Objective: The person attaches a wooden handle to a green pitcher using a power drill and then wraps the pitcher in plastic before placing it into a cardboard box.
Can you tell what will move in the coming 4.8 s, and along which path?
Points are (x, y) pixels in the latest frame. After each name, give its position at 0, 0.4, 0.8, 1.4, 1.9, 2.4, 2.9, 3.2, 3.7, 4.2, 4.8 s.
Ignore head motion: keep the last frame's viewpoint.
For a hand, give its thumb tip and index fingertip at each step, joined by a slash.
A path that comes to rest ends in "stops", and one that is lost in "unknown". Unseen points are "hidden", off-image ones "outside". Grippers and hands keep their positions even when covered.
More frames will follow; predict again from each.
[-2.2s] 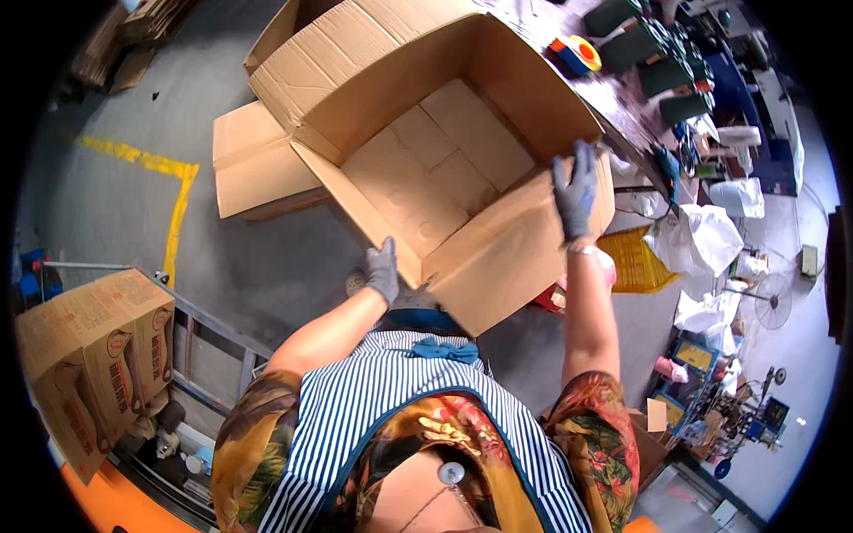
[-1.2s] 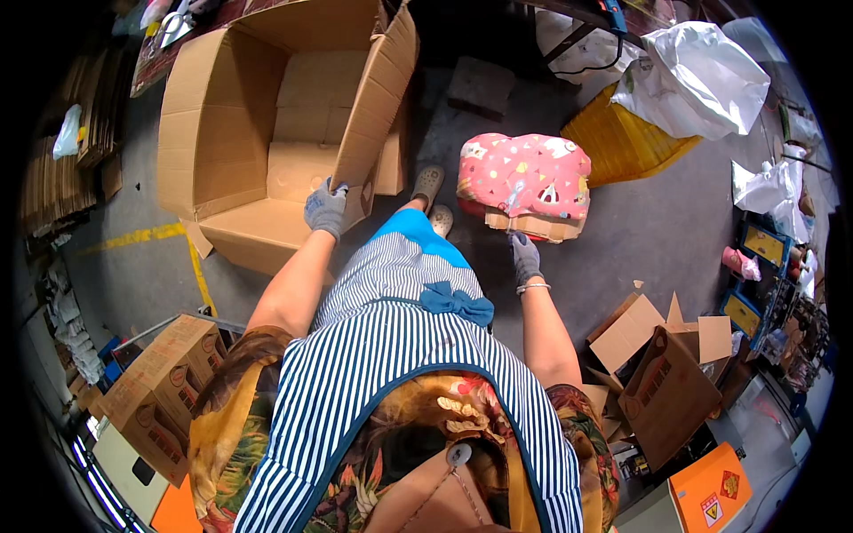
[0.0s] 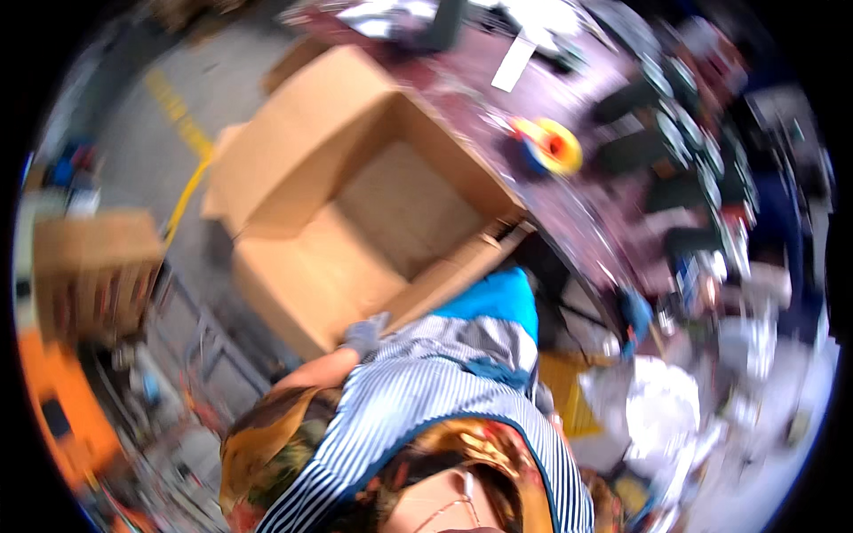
large open cardboard box: (367, 213) (373, 214) (371, 204) (383, 200) (393, 221) (385, 228) (388, 217) (401, 203) stops
blue power drill: (634, 314) (634, 314) (634, 314) (634, 314) (634, 314) (634, 314) (619, 307) (616, 313) (614, 320) (619, 310) (606, 332)
green pitcher with wooden handle: (626, 100) (626, 100) (626, 100) (626, 100) (626, 100) (626, 100) (626, 100) (626, 100) (651, 180) (554, 304) (556, 310)
left hand: (397, 338)/(384, 312) (424, 314)/(415, 274) (450, 285)/(438, 247) (452, 286)/(444, 245) (468, 271)/(457, 236) (482, 264)/(471, 233) (480, 267)/(461, 225) (655, 187)/(685, 178) (674, 172)/(688, 173) (569, 269)/(576, 256) (631, 275)/(641, 274)
right hand: (525, 387)/(526, 381) (527, 398)/(527, 397) (496, 382)/(498, 375) (497, 386)/(497, 381) (527, 343)/(529, 339) (606, 350)/(622, 344) (613, 345)/(641, 343) (619, 351)/(644, 345) (614, 355)/(644, 348) (610, 349)/(638, 348) (599, 362)/(626, 362)

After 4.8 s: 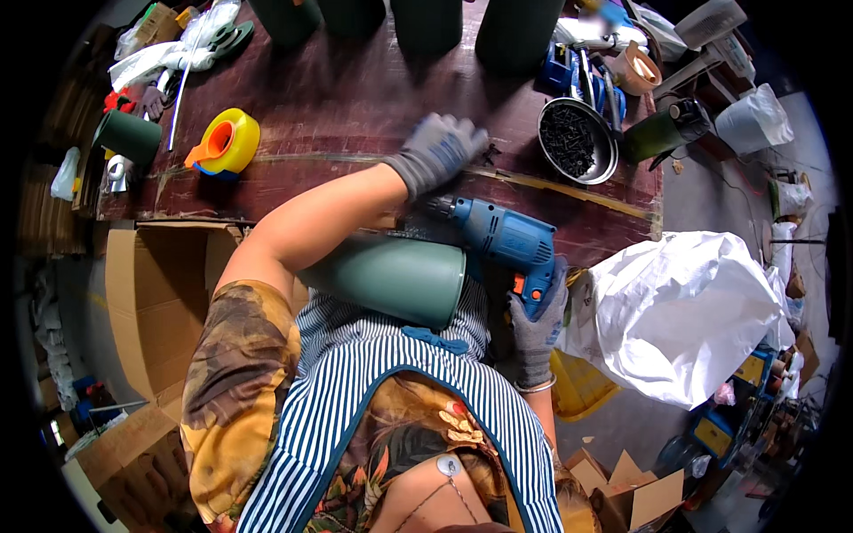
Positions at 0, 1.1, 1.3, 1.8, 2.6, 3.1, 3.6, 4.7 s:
blue power drill: (509, 239) (508, 229) (510, 229) (510, 232) (530, 254) (516, 243) (497, 234) (493, 195)
green pitcher with wooden handle: (389, 276) (389, 276) (389, 276) (389, 276) (358, 278) (359, 277) (355, 277) (352, 299)
small black screw: hidden (371, 159) (374, 158) (380, 156) (392, 217) hidden hidden hidden
left hand: (459, 141)/(476, 126) (364, 155)/(370, 152) (367, 154)/(371, 151) (372, 151)/(378, 147) (330, 230)/(338, 201) (333, 227)/(344, 194) (334, 228)/(343, 202) (310, 268)/(318, 240)
right hand: (511, 297)/(563, 263) (507, 296)/(554, 263) (507, 296)/(555, 263) (559, 279)/(535, 270) (581, 275)/(555, 279) (570, 264)/(542, 275) (555, 250)/(524, 271) (511, 228)/(540, 231)

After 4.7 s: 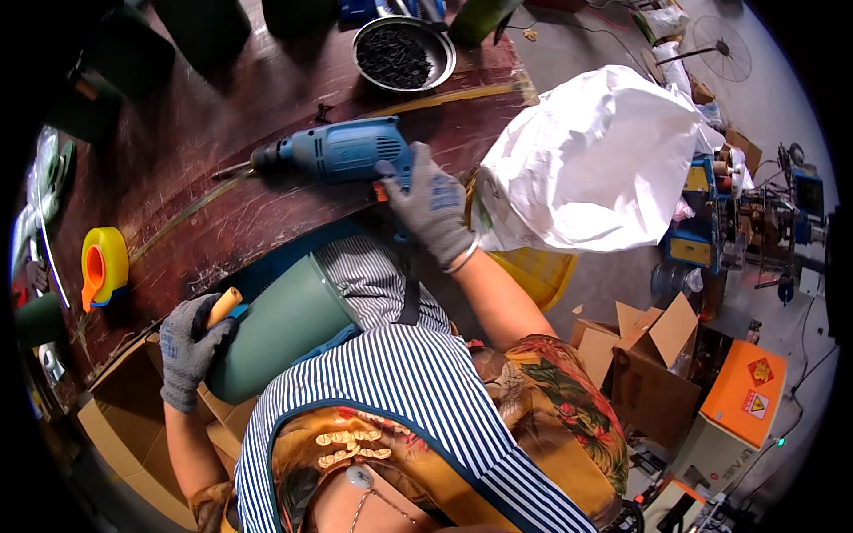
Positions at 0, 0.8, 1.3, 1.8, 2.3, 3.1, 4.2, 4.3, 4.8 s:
green pitcher with wooden handle: (276, 328) (130, 232) (130, 232) (130, 232) (130, 232) (188, 187) (177, 357) (188, 353) (180, 362)
clear plastic bag: hidden (657, 185) (383, 208) (261, 257) (217, 411) (172, 191) (171, 363) (184, 358) (176, 364)
left hand: (225, 326)/(215, 296) (261, 245)/(298, 191) (376, 221)/(372, 172) (285, 255)/(290, 196) (124, 365)/(141, 300) unknown
right hand: (378, 171)/(410, 157) (665, 191)/(666, 179) (396, 328)/(362, 314) (358, 249)/(378, 157) (298, 351)/(236, 293) (258, 213)/(258, 206) (250, 276)/(237, 253) (265, 272)/(252, 248) (336, 241)/(321, 214)

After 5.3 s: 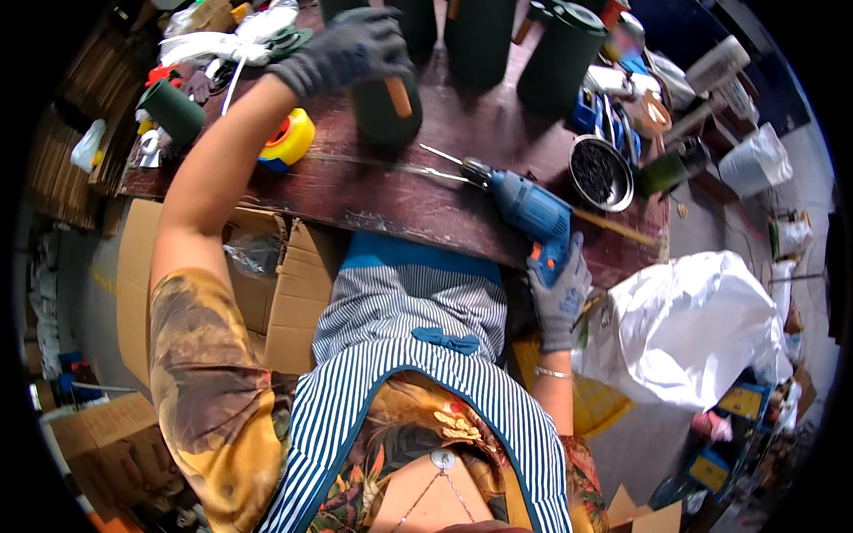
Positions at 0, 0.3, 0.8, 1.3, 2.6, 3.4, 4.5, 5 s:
blue power drill: (530, 209) (535, 210) (529, 248) (535, 251) (535, 244) (562, 277) (527, 247) (555, 262)
green pitcher with wooden handle: (381, 83) (368, 192) (430, 276) (430, 276) (430, 276) (405, 274) (408, 260) (408, 285)
small black screw: hidden hidden hidden hidden (411, 165) (432, 239) hidden hidden
left hand: (380, 65)/(406, 62) (271, 164)/(277, 121) (444, 182)/(460, 149) (539, 198)/(549, 197) (412, 167)/(415, 161) (386, 228)/(402, 206) (385, 227)/(400, 212) (376, 250)/(382, 219)
right hand: (534, 262)/(581, 235) (531, 269)/(583, 240) (524, 300)/(576, 278) (526, 300)/(577, 275) (566, 281)/(559, 271) (600, 301)/(588, 299) (577, 263)/(557, 274) (586, 294)/(576, 284)

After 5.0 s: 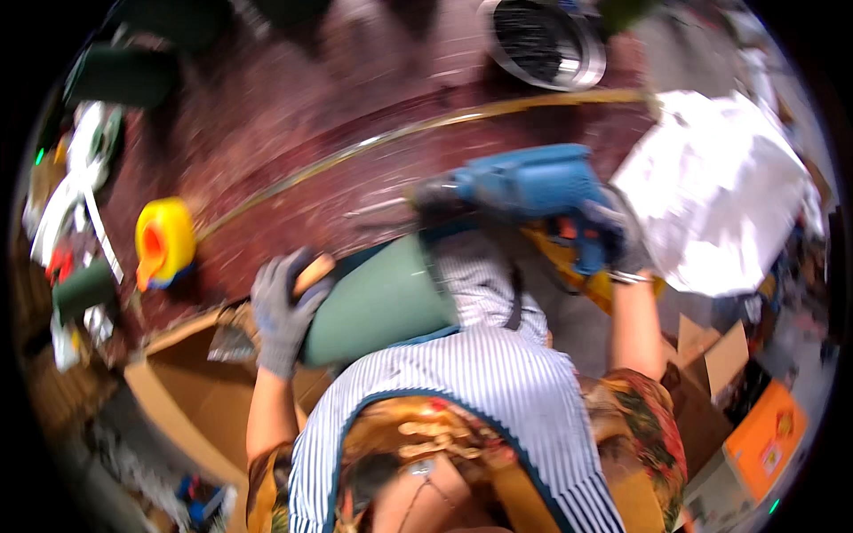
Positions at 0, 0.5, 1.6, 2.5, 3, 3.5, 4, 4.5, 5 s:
blue power drill: (530, 181) (494, 120) (490, 131) stops
green pitcher with wooden handle: (377, 304) (326, 326) (216, 198) (216, 198) (216, 198) (307, 245) (191, 438) (222, 323) (222, 339)
green pitcher with wooden handle: (123, 76) (123, 76) (123, 76) (123, 76) (123, 76) (123, 76) (123, 76) (123, 76) (143, 57)
clear plastic bag: hidden hidden hidden (349, 232) (234, 144) (343, 193) (189, 426) (226, 320) (222, 336)
left hand: (322, 285)/(304, 251) (262, 309)/(262, 270) (621, 453)/(674, 462) (251, 376)/(251, 319) (219, 200)/(193, 196) (296, 280)/(300, 256) (195, 457)/(177, 452) (212, 323)/(199, 309) unknown
right hand: (588, 205)/(568, 186) (552, 174)/(582, 143) (774, 314)/(789, 282) (416, 304)/(377, 184) (339, 152)/(323, 129) (369, 187)/(367, 160) (318, 232)/(308, 218) (381, 243)/(368, 218) (399, 251)/(376, 217)

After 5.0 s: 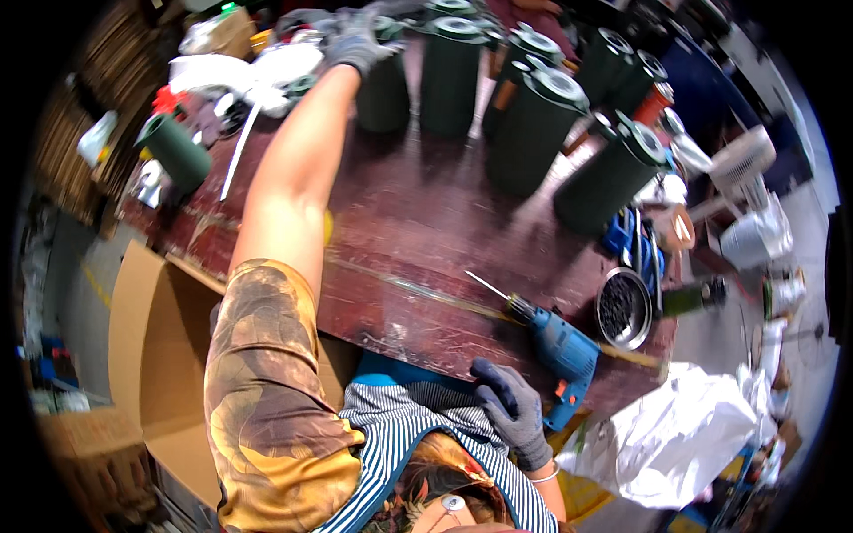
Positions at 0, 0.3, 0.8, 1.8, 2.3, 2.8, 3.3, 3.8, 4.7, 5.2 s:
blue power drill: (565, 349) (556, 344) (547, 363) (539, 369) (537, 369) (538, 368) (549, 368) (566, 394) (544, 385) (540, 378)
green pitcher with wooden handle: (382, 83) (336, 119) (422, 392) (430, 402) (430, 402) (430, 402) (429, 405) (417, 406) (413, 413) (409, 409)
small black screw: hidden hidden hidden hidden (430, 288) (433, 286) (441, 288) (440, 352) hidden hidden
left hand: (377, 43)/(355, 4) (302, 98)/(286, 67) (363, 413)/(351, 349) (517, 263)/(526, 250) (427, 293)/(431, 278) (428, 282)/(433, 270) (418, 338)/(419, 309) (399, 361)/(421, 336) (400, 363)/(414, 339) (401, 363)/(414, 333)
right hand: (481, 393)/(482, 366) (560, 395)/(604, 374) (539, 417)/(588, 390) (535, 424)/(583, 394) (529, 425)/(575, 393) (532, 424)/(573, 393) (577, 404)/(567, 396) (599, 414)/(587, 411) (587, 392)/(564, 402) (575, 403)/(559, 388)

